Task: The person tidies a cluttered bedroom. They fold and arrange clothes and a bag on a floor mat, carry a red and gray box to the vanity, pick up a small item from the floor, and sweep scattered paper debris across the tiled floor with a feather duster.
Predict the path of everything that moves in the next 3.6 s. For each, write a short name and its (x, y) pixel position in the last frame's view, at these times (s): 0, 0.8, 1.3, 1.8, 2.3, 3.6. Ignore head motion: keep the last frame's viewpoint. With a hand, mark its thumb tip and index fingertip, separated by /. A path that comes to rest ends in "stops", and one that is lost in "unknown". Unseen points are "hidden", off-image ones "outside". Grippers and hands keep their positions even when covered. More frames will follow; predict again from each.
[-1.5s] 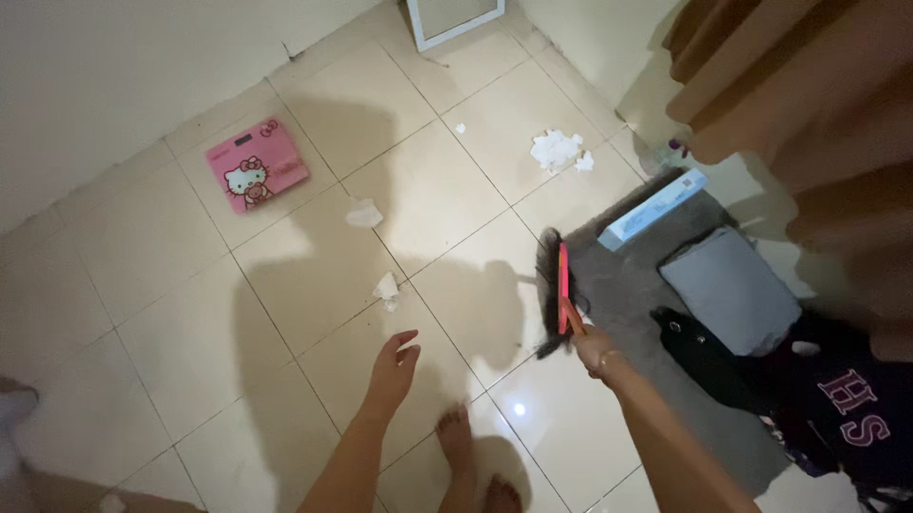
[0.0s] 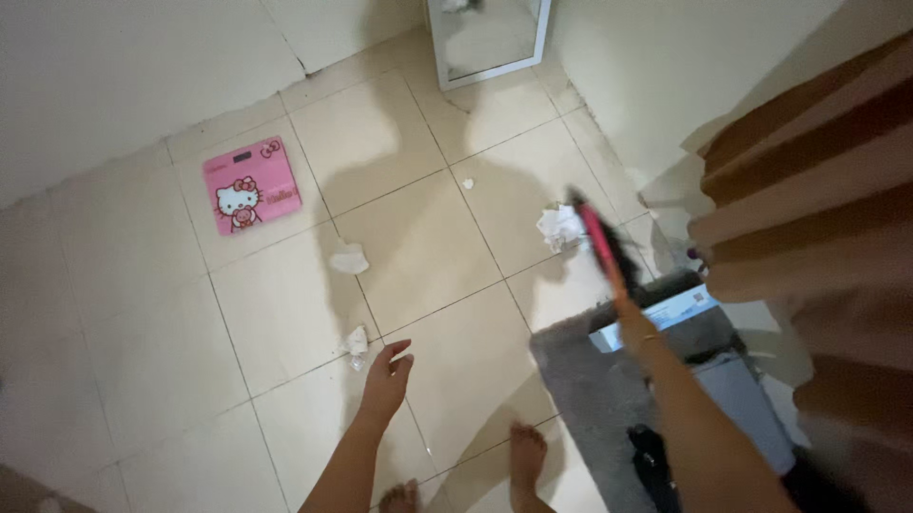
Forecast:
red broom with black bristles: (605, 254) (589, 220) (435, 295) (421, 469) (400, 326) (411, 240)
large crumpled white paper wad: (559, 227) (559, 227) (393, 286) (337, 305) (337, 305) (347, 267)
small crumpled paper scrap: (599, 254) (599, 254) (428, 310) hidden hidden hidden
twisted white paper scrap: hidden (522, 208) (410, 228) (371, 252) (371, 252) hidden
left hand: (410, 359)/(408, 344) (416, 349)/(413, 336) (395, 352)/(390, 339) (349, 366)/(343, 354) (341, 380)/(337, 367) (359, 290)/(356, 282)
right hand: (617, 319)/(621, 312) (622, 286)/(624, 269) (502, 332)/(497, 324) (515, 443)/(504, 424) (462, 364)/(454, 348) (495, 274)/(492, 266)

